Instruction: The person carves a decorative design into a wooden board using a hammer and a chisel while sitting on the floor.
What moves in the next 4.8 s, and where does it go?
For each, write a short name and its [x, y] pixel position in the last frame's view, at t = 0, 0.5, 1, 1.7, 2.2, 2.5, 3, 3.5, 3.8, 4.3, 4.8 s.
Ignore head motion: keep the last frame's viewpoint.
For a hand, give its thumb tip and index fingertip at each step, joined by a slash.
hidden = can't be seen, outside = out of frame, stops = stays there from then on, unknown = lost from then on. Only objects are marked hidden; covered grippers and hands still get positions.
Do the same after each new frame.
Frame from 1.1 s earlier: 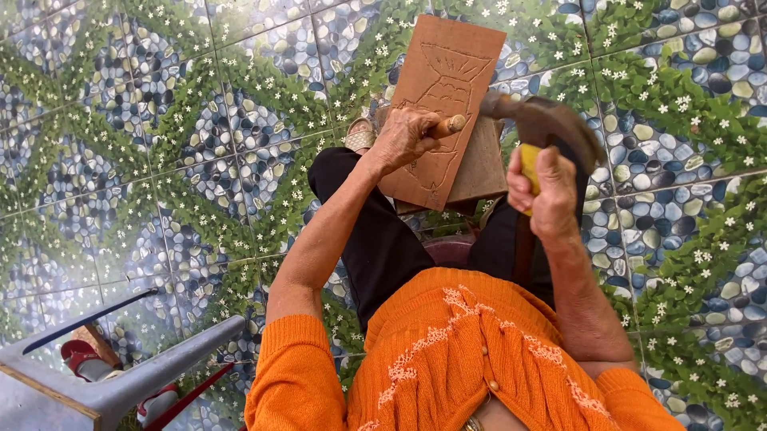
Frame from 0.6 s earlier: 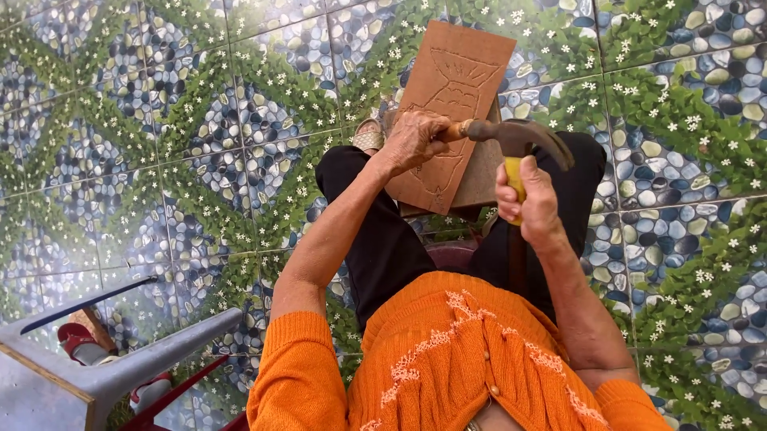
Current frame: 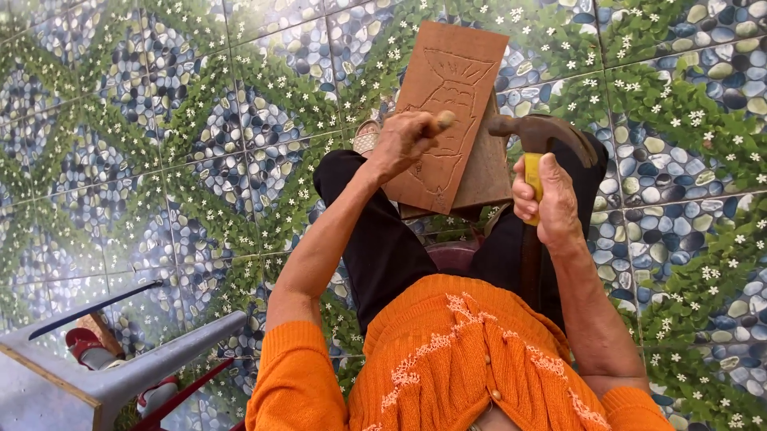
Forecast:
claw hammer with yellow and black handle: [533, 175] [486, 191] [489, 194] [524, 154] [496, 170] [507, 167] [528, 174] [509, 170] [567, 166] [543, 170] [563, 175]
wooden-handled chisel: [433, 125] [389, 117] [400, 121] [420, 128] [425, 124] [427, 123] [430, 126] [437, 126] [439, 127] [436, 126] [394, 79]
left hand: [437, 141]/[429, 139] [407, 124]/[396, 125] [419, 126]/[409, 124] [429, 140]/[424, 130] [435, 139]/[426, 135] [434, 136]/[425, 133] [436, 140]/[428, 135] [438, 141]/[433, 137] [436, 140]/[433, 138] [437, 142]/[432, 137] [393, 92]/[392, 93]
right hand: [547, 154]/[516, 169] [476, 177]/[467, 178] [481, 198]/[474, 189] [511, 175]/[516, 148] [486, 187]/[499, 158] [498, 188]/[503, 164] [508, 188]/[515, 165] [501, 185]/[499, 170] [541, 181]/[541, 163] [519, 185]/[519, 170] [549, 178]/[545, 174]

